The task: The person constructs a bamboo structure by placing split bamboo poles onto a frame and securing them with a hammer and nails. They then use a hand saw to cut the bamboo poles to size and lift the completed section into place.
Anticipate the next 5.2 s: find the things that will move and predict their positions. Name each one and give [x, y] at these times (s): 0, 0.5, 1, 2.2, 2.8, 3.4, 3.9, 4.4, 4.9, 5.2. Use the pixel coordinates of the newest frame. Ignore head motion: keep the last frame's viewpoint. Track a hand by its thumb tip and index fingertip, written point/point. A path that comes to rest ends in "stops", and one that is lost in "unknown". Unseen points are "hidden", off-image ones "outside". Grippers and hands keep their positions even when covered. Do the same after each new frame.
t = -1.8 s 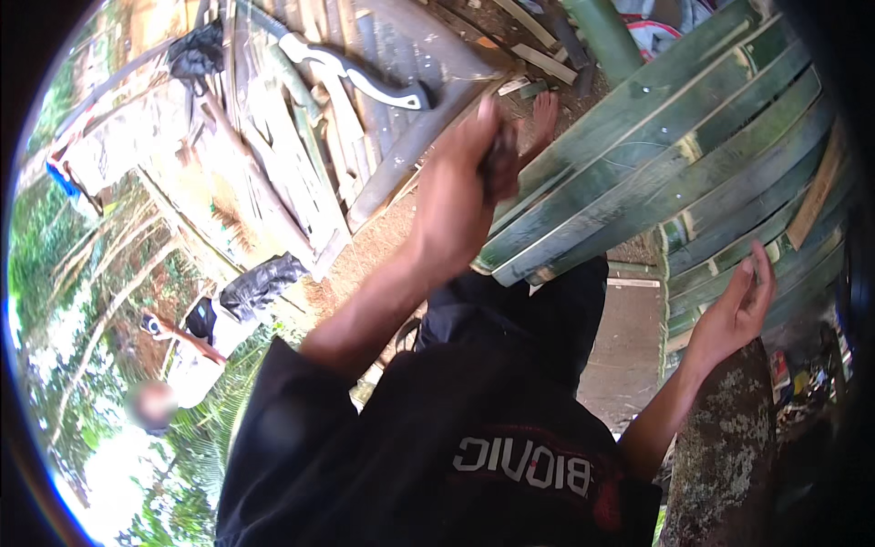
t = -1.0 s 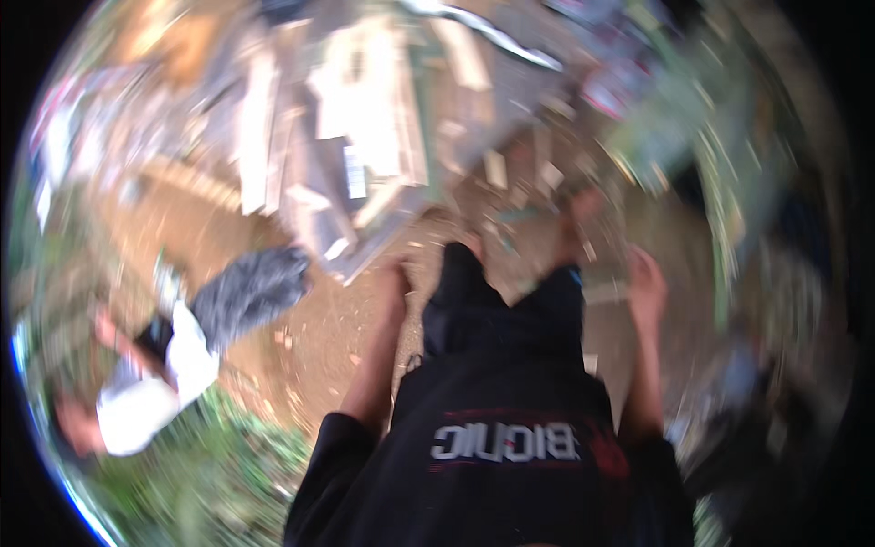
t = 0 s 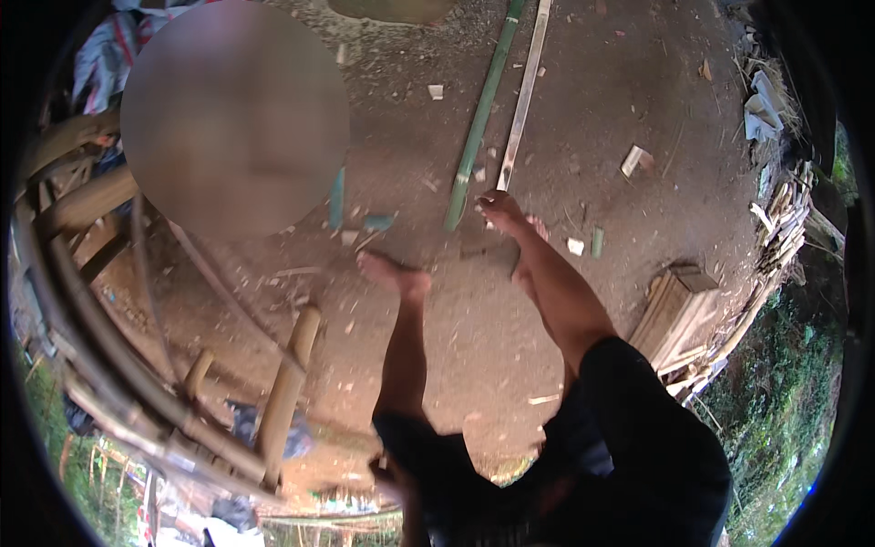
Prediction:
green split bamboo slat: [483, 112] [518, 133] [635, 243] hidden hidden hidden hidden hidden hidden hidden
left hand: [370, 447]/[368, 439] [420, 438]/[417, 444] [400, 430]/[406, 420] [71, 457]/[57, 421] [47, 322]/[53, 346] unknown
right hand: [476, 196]/[480, 200] [503, 172]/[502, 178] [702, 366]/[701, 360] unknown

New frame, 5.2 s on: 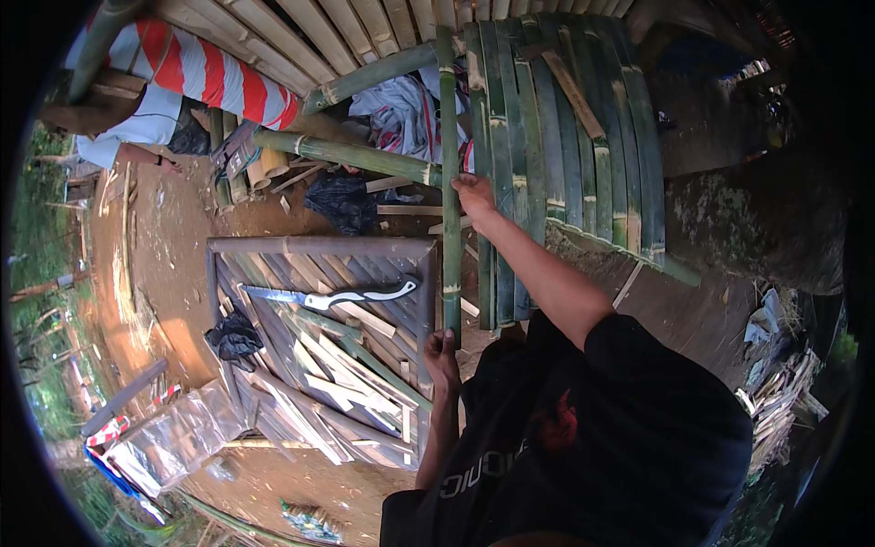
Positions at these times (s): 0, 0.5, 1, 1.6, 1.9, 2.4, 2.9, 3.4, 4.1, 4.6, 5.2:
small metal nails: hidden hidden hidden hidden hidden hidden hidden hidden [452, 311] [478, 293] [474, 248]
left hand: [448, 330]/[453, 338] [455, 320]/[458, 328] [455, 316]/[460, 326] [461, 316]/[466, 322] [460, 316]/[465, 321] [460, 317]/[466, 322] [458, 314]/[465, 321] [432, 349]/[431, 337] [430, 318]/[431, 297] [470, 290]/[471, 285] [475, 247]/[475, 246]
right hand: [452, 179]/[448, 183] [460, 177]/[464, 165] [460, 195]/[466, 166] [465, 199]/[469, 166] [464, 200]/[468, 167] [463, 202]/[467, 169] [469, 188]/[466, 165] [492, 214]/[487, 206] [461, 310]/[466, 306] [481, 282]/[485, 294] [565, 106]/[573, 100]

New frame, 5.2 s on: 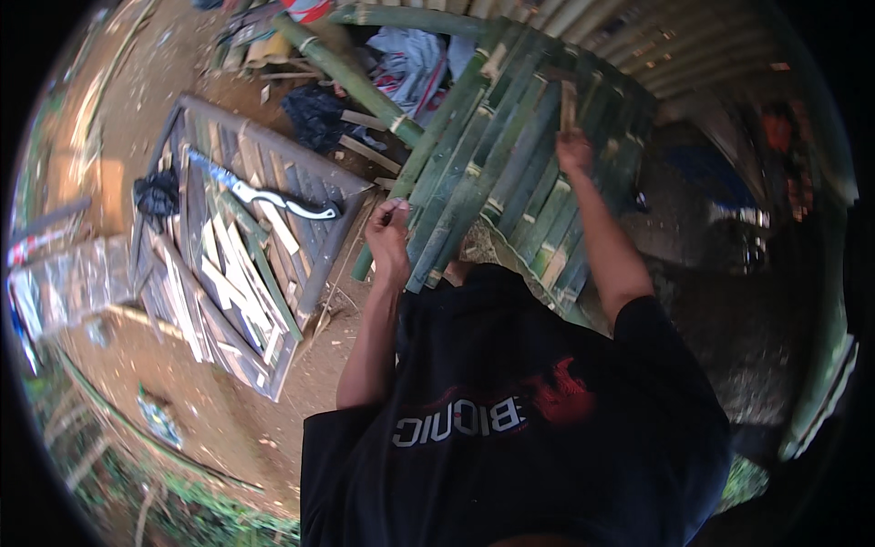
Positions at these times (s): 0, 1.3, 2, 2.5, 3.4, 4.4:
wooden-handled hatchet: [567, 107] [465, 140] [452, 148] [464, 139] [463, 152] [459, 157]
small metal nails: [402, 206] [423, 147] [424, 146] [424, 148] hidden hidden
left hand: [403, 205]/[404, 205] [426, 147]/[423, 142] [426, 148]/[424, 142] [427, 147]/[424, 142] [415, 166]/[409, 177] [415, 164]/[409, 174]
right hand: [555, 134]/[566, 134] [486, 180]/[494, 175] [476, 188]/[484, 183] [481, 183]/[491, 183] [474, 189]/[479, 197] [470, 194]/[474, 200]

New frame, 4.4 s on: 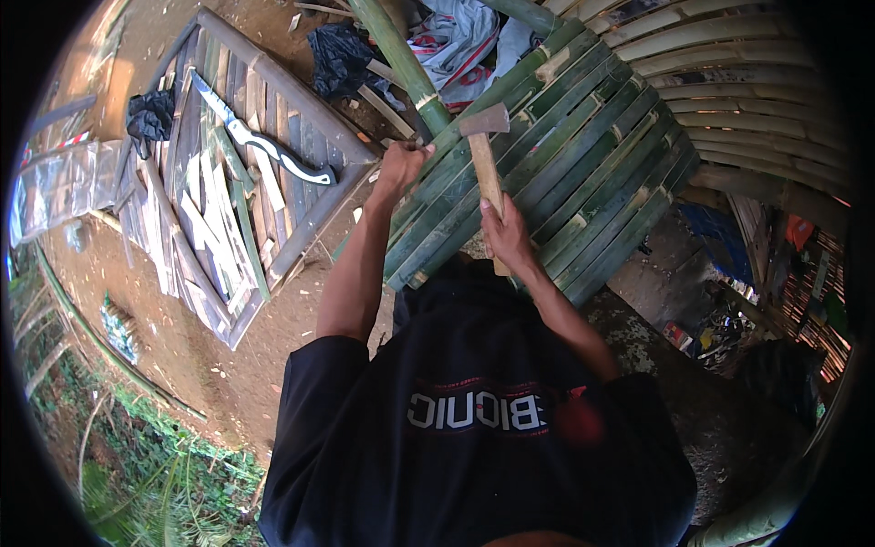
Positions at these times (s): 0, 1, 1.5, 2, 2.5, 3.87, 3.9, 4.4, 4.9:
wooden-handled hatchet: [485, 167] [479, 164] [511, 174] [498, 160] [490, 181] [599, 147] [601, 146] [610, 135] [600, 53]
small metal nails: hidden hidden hidden hidden [460, 215] hidden hidden [569, 20] [571, 27]
left hand: [431, 147]/[421, 154] [435, 145]/[422, 155] [438, 145]/[422, 157] [419, 137]/[412, 137] [470, 209]/[473, 190] [558, 26]/[558, 26] [562, 22]/[562, 22] [572, 22]/[569, 15] [572, 27]/[568, 21]
right hand: [482, 204]/[484, 209] [484, 197]/[493, 191] [488, 204]/[498, 195] [490, 199]/[499, 198] [475, 226]/[476, 224] [576, 165]/[572, 163] [577, 164]/[573, 162] [590, 154]/[585, 154] [592, 79]/[603, 74]

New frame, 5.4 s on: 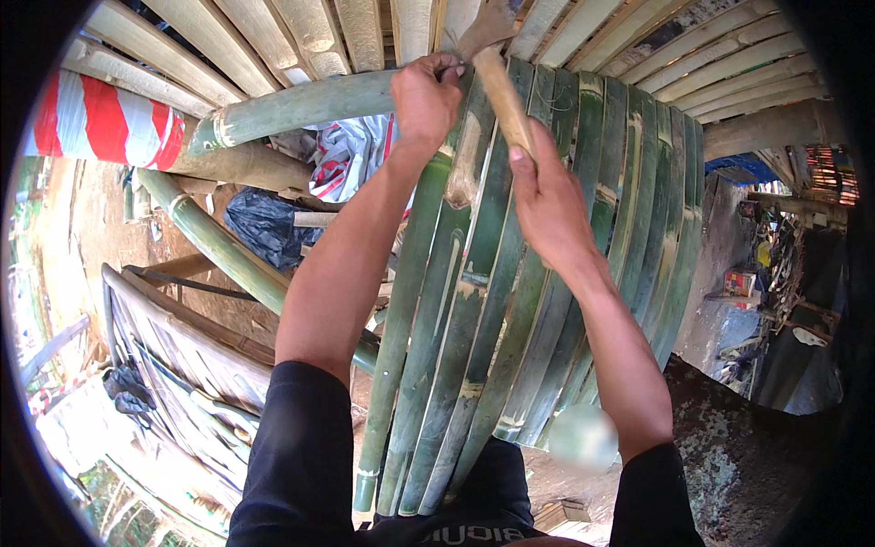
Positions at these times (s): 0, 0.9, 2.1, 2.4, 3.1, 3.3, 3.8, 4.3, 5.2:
wooden-handled hatchet: [505, 98] [524, 85] [517, 99] [526, 93] [499, 103] [533, 90] [512, 96] [611, 204] [617, 315]
left hand: [457, 68]/[449, 61] [444, 128]/[439, 146] [448, 129]/[445, 148] [446, 123]/[444, 142] [450, 123]/[450, 142] [449, 123]/[449, 142] [450, 123]/[450, 140] [431, 138]/[428, 145] [355, 518]/[345, 510]
right hand: [520, 149]/[530, 120] [532, 145]/[546, 111] [522, 147]/[538, 155] [526, 144]/[542, 149] [512, 137]/[530, 149] [524, 130]/[534, 143] [506, 141]/[522, 151] [611, 261]/[634, 234] [542, 456]/[539, 442]

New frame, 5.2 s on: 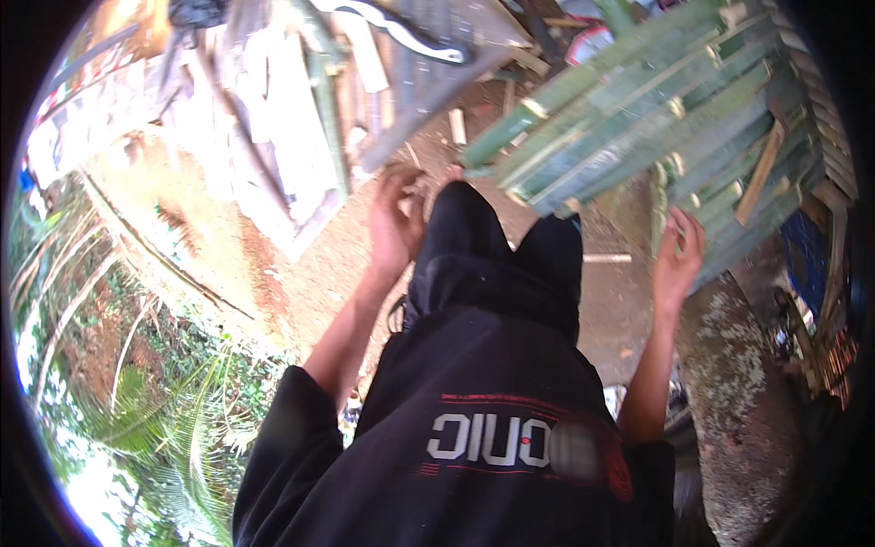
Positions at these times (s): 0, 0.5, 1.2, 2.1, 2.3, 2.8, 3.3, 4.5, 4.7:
green split bamboo slat with pale underside: [599, 258] [599, 258] [599, 258] [599, 258] [599, 258] [545, 262] hidden [458, 187] [356, 194]
left hand: [422, 193]/[421, 173] [325, 254]/[327, 249] [332, 236]/[340, 240] [349, 298]/[339, 280] [361, 296]/[347, 274] [365, 291]/[348, 266] [360, 292]/[353, 272] [446, 339]/[462, 319] [387, 289]/[394, 272]
right hand: [673, 223]/[674, 210] [559, 315]/[563, 303] [506, 369]/[505, 361] [495, 294]/[495, 291] [502, 259]/[504, 259] [515, 258]/[523, 263] [521, 323]/[525, 322] [445, 340]/[453, 335] [381, 259]/[387, 261]

